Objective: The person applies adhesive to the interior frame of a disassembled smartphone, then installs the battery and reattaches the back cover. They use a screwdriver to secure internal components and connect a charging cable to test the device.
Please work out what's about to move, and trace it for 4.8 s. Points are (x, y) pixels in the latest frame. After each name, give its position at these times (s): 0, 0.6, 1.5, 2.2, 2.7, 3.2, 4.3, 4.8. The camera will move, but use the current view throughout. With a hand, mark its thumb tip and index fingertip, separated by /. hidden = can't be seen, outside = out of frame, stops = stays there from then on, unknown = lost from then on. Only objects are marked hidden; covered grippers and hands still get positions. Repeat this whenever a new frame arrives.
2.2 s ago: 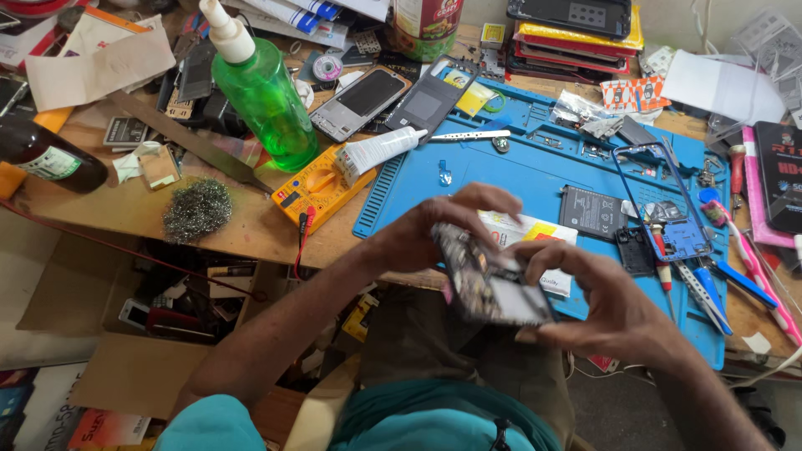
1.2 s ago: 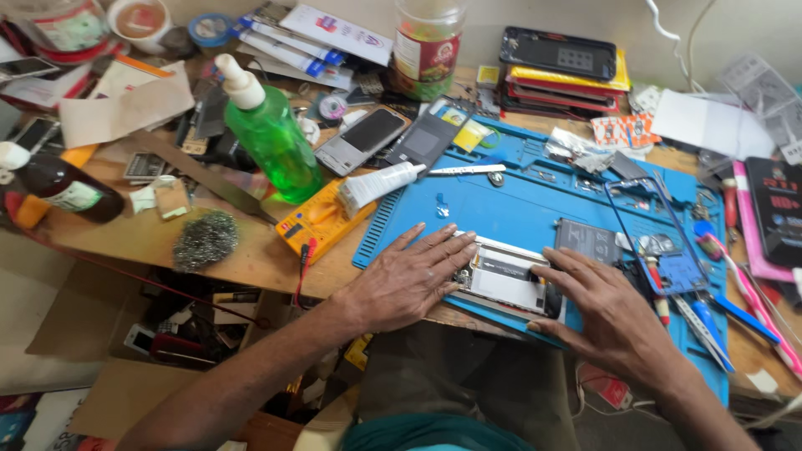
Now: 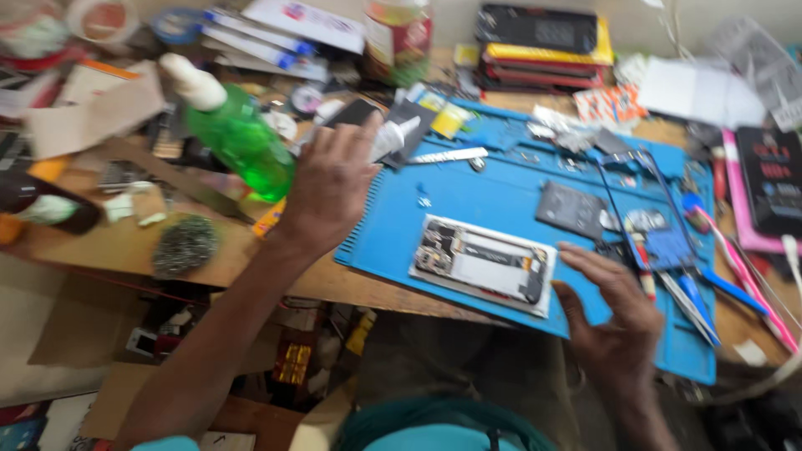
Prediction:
opened smartphone body: (482, 263) (482, 263) (482, 263) (466, 255) stops
black and white adhesive tube: (386, 140) (456, 383) (504, 349) (518, 236) (511, 236) (511, 236) (550, 247) (560, 253)
small white tube cap: (411, 124) (420, 203) (436, 337) hidden hidden hidden hidden hidden
left hand: (375, 171)/(377, 122) (476, 389)/(464, 363) (446, 341)/(419, 335) (436, 271)/(438, 243) (437, 272)/(437, 243) (437, 269)/(436, 244) stops
right hand: (553, 286)/(568, 256) (487, 352)/(494, 303) (533, 367)/(536, 336) (534, 249)/(542, 223) (528, 249)/(532, 224) (529, 249)/(531, 224) (569, 258)/(571, 235) (585, 270)/(581, 240)

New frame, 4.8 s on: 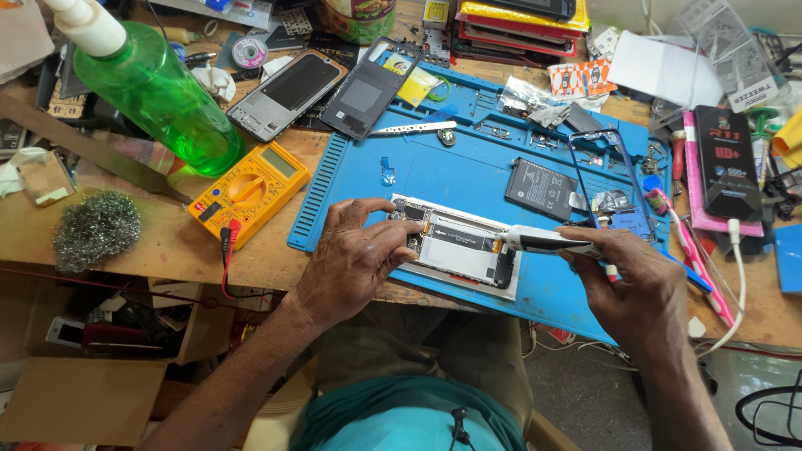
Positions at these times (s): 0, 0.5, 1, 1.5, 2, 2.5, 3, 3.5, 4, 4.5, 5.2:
black and white adhesive tube: (549, 241) (507, 256) (493, 253) (497, 259) (515, 261) (536, 268) (546, 276) (641, 269) (655, 223) (690, 225) (529, 273)
small white tube cap: hidden hidden hidden hidden hidden hidden hidden (398, 246) (413, 214) (353, 209) (455, 265)
left hand: (420, 257)/(421, 228) (417, 257)/(417, 235) (418, 259)/(417, 231) (416, 259)/(417, 232) (416, 256)/(412, 239) (418, 255)/(420, 229) (417, 254)/(419, 225) (401, 251)/(394, 237) (428, 222)/(434, 207) (344, 225)/(339, 215) (440, 262)/(440, 247)
right hand: (570, 256)/(568, 226) (527, 265)/(534, 241) (509, 263)/(513, 238) (516, 267)/(517, 243) (534, 269)/(538, 248) (554, 277)/(557, 255) (562, 290)/(566, 267) (696, 289)/(673, 277) (702, 244)/(691, 222) (719, 258)/(705, 243) (543, 278)/(531, 253)

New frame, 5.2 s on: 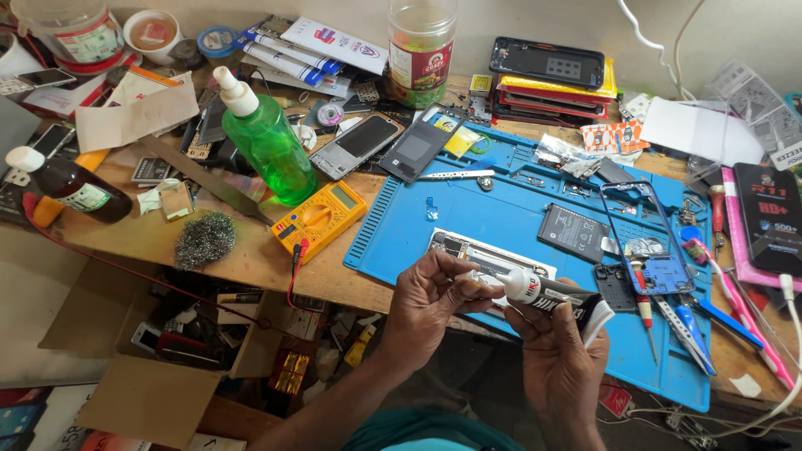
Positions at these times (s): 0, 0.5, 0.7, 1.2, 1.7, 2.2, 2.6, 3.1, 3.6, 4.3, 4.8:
opened smartphone body: (489, 262) (489, 262) (489, 262) (489, 262) (489, 262) (489, 262) (489, 262) (489, 262) (489, 262) (467, 263) (468, 266)
black and white adhesive tube: (554, 299) (553, 301) (552, 301) (560, 302) (561, 296) (552, 299) (559, 304) (369, 190) (370, 174) stops
small white tube cap: (481, 279) (479, 280) (480, 281) (481, 277) (481, 283) (477, 283) (424, 245) (372, 208) (330, 178) stops
black phone battery: (573, 233) (573, 233) (573, 233) (573, 233) (573, 233) (573, 233) (573, 233) (561, 240) (569, 237) (496, 273) (497, 273)
left hand: (470, 280)/(472, 269) (469, 285)/(473, 271) (470, 284)/(471, 271) (469, 287)/(475, 275) (463, 289)/(472, 277) (461, 291)/(471, 276) (506, 328)/(510, 279) (365, 201)/(352, 178) (436, 280)/(441, 253) (437, 290)/(446, 264) (439, 292)/(447, 265)
right hand: (570, 308)/(559, 285) (570, 310)/(558, 285) (568, 310)/(556, 286) (567, 313)/(568, 287) (569, 305)/(572, 277) (554, 312)/(563, 286) (564, 311)/(564, 281) (565, 271)/(572, 229) (578, 269)/(572, 208) (505, 306)/(491, 244) (505, 307)/(490, 248)

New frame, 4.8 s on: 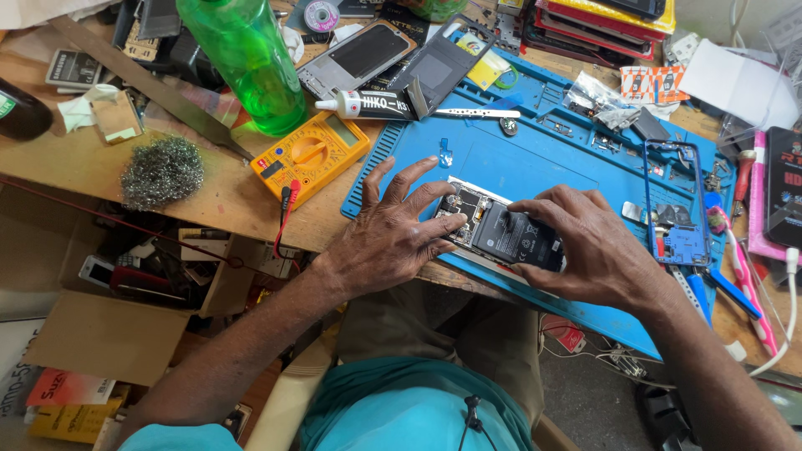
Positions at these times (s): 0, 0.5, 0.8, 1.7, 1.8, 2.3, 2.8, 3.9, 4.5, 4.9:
opened smartphone body: (496, 231) (502, 234) (502, 233) (494, 227) (491, 227) (493, 228) (490, 225) (511, 232) (510, 241) (510, 241)
black phone battery: (515, 237) (514, 237) (521, 238) (505, 232) (497, 231) (496, 232) (502, 228) (523, 249) stops
blue phone housing frame: (675, 203) (675, 203) (675, 203) (675, 203) (675, 203) (675, 203) (675, 203) (675, 203) (690, 216) (670, 216)
left hand: (449, 254)/(461, 224) (447, 257)/(467, 223) (469, 284)/(494, 234) (444, 222)/(438, 204) (443, 229)/(449, 200) (448, 239)/(452, 202) (452, 261)/(467, 215) (468, 244)/(489, 191) (508, 268)/(527, 197) (578, 161)/(583, 143)
right hand: (521, 274)/(511, 208) (537, 267)/(531, 220) (540, 286)/(547, 223) (518, 219)/(499, 195) (508, 219)/(484, 194) (512, 231)/(481, 201) (533, 233)/(509, 197) (545, 286)/(564, 226) (658, 256)/(739, 221) (638, 290)/(749, 235)

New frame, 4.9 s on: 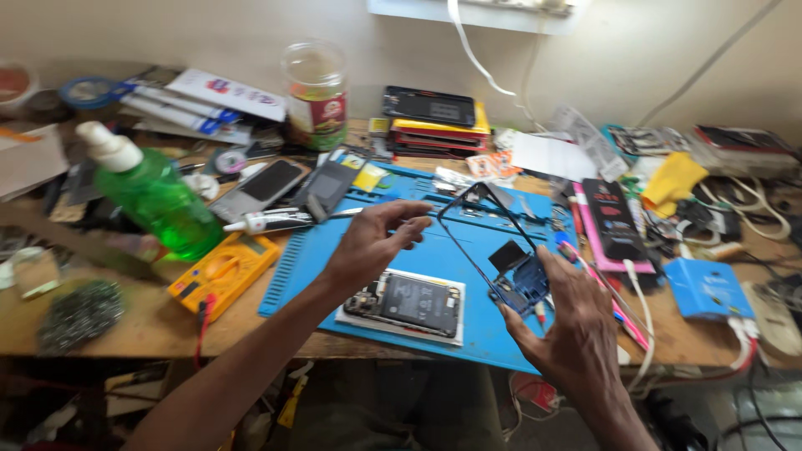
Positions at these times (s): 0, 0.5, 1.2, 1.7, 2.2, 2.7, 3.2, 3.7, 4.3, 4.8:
opened smartphone body: (403, 303) (403, 303) (403, 303) (403, 303) (403, 303) (403, 303) (403, 303) (397, 285) (398, 287) (412, 278)
black phone battery: (415, 302) (415, 302) (415, 302) (415, 302) hidden hidden hidden hidden (416, 293) (420, 279)
blue phone housing frame: (497, 251) (428, 217) (445, 237) (434, 271) (407, 285) (409, 283) (407, 281) (400, 284) (395, 287) (410, 276)
left hand: (426, 225)/(432, 212) (353, 209)/(359, 205) (405, 286)/(399, 280) (365, 268)/(366, 241) (357, 281)/(361, 257) (357, 280)/(360, 256) (358, 278)/(360, 253) (355, 283)/(355, 254) (330, 296)/(320, 266) (362, 327)/(349, 286)
right hand: (505, 313)/(546, 251) (474, 286)/(502, 235) (461, 266)/(468, 249) (435, 320)/(426, 297) (406, 315)/(398, 299) (402, 303)/(404, 275) (399, 300)/(380, 288) (397, 314)/(380, 300) (412, 321)/(398, 259) (425, 304)/(412, 247)

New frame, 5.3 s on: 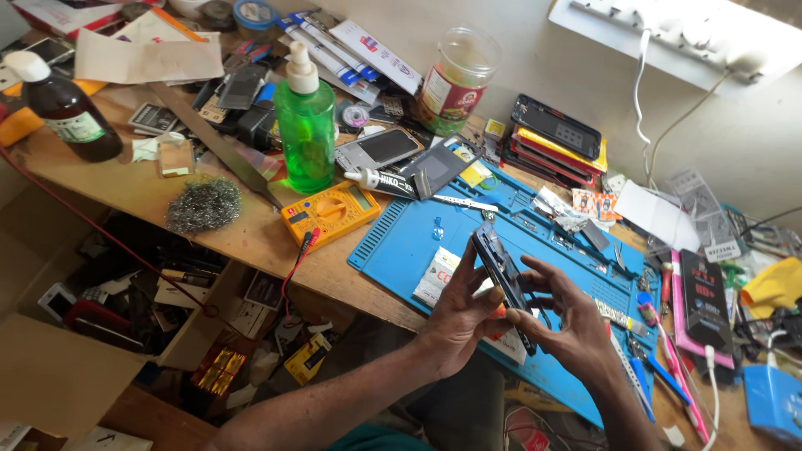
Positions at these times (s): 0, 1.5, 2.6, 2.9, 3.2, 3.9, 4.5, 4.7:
opened smartphone body: (504, 288) (510, 302) (516, 268) (526, 256) (543, 265) (582, 269) (530, 290) (530, 286)
black phone battery: hidden (510, 321) (504, 288) (510, 273) (521, 274) hidden hidden hidden
blue phone housing frame: (506, 287) (507, 302) (507, 267) (512, 255) (521, 263) (531, 255) (503, 281) (502, 277)
left hand: (501, 294)/(480, 236) (473, 249)/(496, 258) (482, 252)/(497, 267) (491, 285)/(504, 294) (495, 269)/(510, 291) (502, 253)/(504, 245) (490, 273)/(499, 265) (488, 276)/(499, 259)
right hand: (510, 315)/(524, 258) (525, 248)/(517, 257) (531, 294)/(526, 297) (544, 294)/(556, 263) (544, 302)/(548, 292) (559, 298)/(590, 257) (521, 294)/(519, 279) (521, 293)/(521, 273)

